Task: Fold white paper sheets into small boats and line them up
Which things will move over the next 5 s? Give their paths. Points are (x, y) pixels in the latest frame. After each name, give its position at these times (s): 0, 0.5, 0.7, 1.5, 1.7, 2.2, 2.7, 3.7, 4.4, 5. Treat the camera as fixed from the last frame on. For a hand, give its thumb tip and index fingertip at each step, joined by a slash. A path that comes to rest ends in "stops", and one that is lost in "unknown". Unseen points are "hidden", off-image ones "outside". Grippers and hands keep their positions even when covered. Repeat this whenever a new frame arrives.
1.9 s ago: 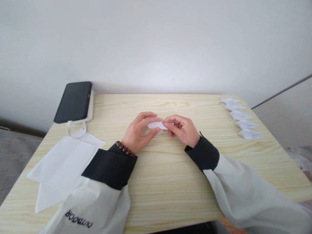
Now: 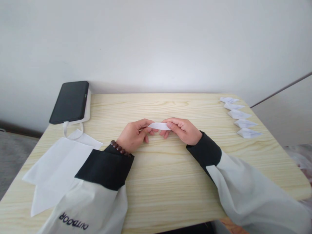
white paper boat: (159, 126) (156, 132) (159, 132) (160, 135) (160, 134) (161, 136) (162, 136) (157, 131) stops
left hand: (155, 128)/(156, 129) (160, 132)/(158, 134) (159, 131)/(158, 137) (157, 135)/(158, 135) (157, 134)/(158, 135) (153, 141)/(157, 137) (154, 142)/(157, 137) (151, 131)/(152, 131) (154, 134)/(155, 129) (156, 134)/(156, 129)
right hand: (168, 124)/(160, 126) (160, 131)/(160, 133) (161, 130)/(160, 134) (161, 130)/(165, 131) (162, 131)/(165, 131) (166, 131)/(165, 131) (169, 134)/(168, 134) (169, 133)/(163, 133) (162, 132)/(163, 132) (160, 134)/(159, 130)

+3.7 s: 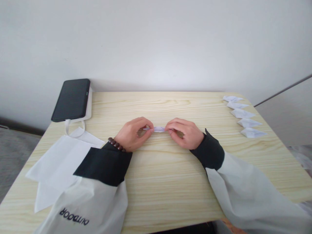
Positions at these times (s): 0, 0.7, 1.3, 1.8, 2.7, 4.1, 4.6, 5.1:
white paper boat: (159, 130) (158, 130) (159, 130) (160, 130) (161, 132) (159, 127) (159, 126) (168, 114)
left hand: (152, 130)/(153, 130) (156, 133)/(157, 128) (157, 133)/(157, 128) (159, 134)/(158, 126) (154, 137)/(150, 130) (152, 127)/(152, 125) (152, 126)/(150, 124) (153, 124)/(152, 116)
right hand: (171, 132)/(165, 132) (164, 131)/(164, 131) (162, 133)/(160, 129) (164, 133)/(161, 131) (170, 140)/(170, 130) (170, 127)/(167, 127) (170, 126)/(168, 125) (180, 112)/(179, 112)

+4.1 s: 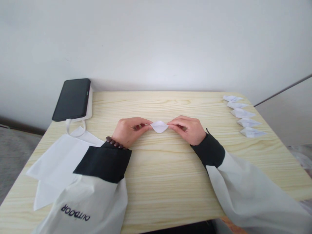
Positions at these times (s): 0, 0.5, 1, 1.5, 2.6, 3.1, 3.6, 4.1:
white paper boat: (159, 126) (159, 125) (168, 113) (201, 98) (215, 98) stops
white paper sheet: (62, 160) (62, 160) (62, 160) (62, 160) (62, 160) (69, 159) (75, 160) (76, 162)
left hand: (153, 126)/(152, 125) (152, 125)/(150, 124) (153, 123)/(152, 115) (152, 122)/(154, 117) (147, 136)/(145, 124) (97, 160)/(88, 147) (93, 158)/(88, 151) (90, 158)/(90, 148)
right hand: (170, 126)/(167, 127) (170, 125)/(169, 124) (180, 111)/(179, 112) (211, 94)/(210, 95) (182, 117)/(178, 114) (164, 130)/(159, 125) stops

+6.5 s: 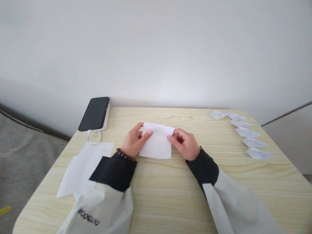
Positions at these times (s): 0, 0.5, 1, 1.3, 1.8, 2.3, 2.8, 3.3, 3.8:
white paper sheet: (157, 140) (159, 140) (159, 142) (160, 140) (157, 139) (155, 140) (161, 131) (160, 138) (163, 140)
left hand: (154, 131)/(151, 129) (145, 124)/(157, 135) (158, 138)/(157, 136) (156, 133)/(157, 136) (155, 133)/(155, 135) (153, 130)/(153, 134) (157, 138)/(153, 127) (159, 142)/(155, 129) (156, 137)/(157, 136)
right hand: (168, 137)/(172, 141) (175, 139)/(164, 137) (176, 137)/(165, 133) (169, 139)/(165, 134) (167, 139)/(164, 133) (166, 150)/(161, 136) (166, 138)/(168, 141) (169, 142)/(168, 137) (173, 141)/(168, 139)

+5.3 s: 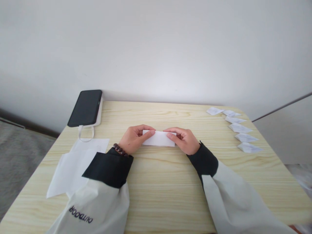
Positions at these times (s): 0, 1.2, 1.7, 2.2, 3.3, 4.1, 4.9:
white paper sheet: (159, 138) (159, 139) (160, 140) (157, 137) (162, 144) (157, 142) (151, 143)
left hand: (156, 132)/(155, 133) (155, 133)/(154, 133) (161, 135)/(160, 135) (153, 131)/(151, 132) (162, 137)/(160, 135) (161, 133)/(158, 138) (158, 133)/(157, 139)
right hand: (167, 135)/(163, 133) (168, 135)/(163, 134) (163, 136)/(161, 138) (172, 133)/(171, 136) (166, 136)/(166, 139) (170, 135)/(166, 135) (168, 143)/(159, 140)

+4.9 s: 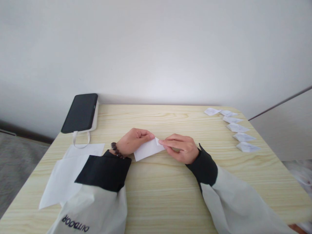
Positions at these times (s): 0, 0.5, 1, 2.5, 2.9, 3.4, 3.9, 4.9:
white paper sheet: (150, 148) (152, 148) (150, 147) (150, 152) (148, 155) stops
left hand: (156, 137)/(156, 143) (158, 145)/(157, 148) (158, 139)/(156, 148) (157, 143)/(159, 146) stops
right hand: (167, 146)/(158, 144) (168, 142)/(163, 142) (169, 145)/(161, 144) (169, 148)/(161, 147) (165, 151)/(161, 151) (166, 151)/(162, 149) (161, 148)/(162, 150) (161, 149)/(161, 149)

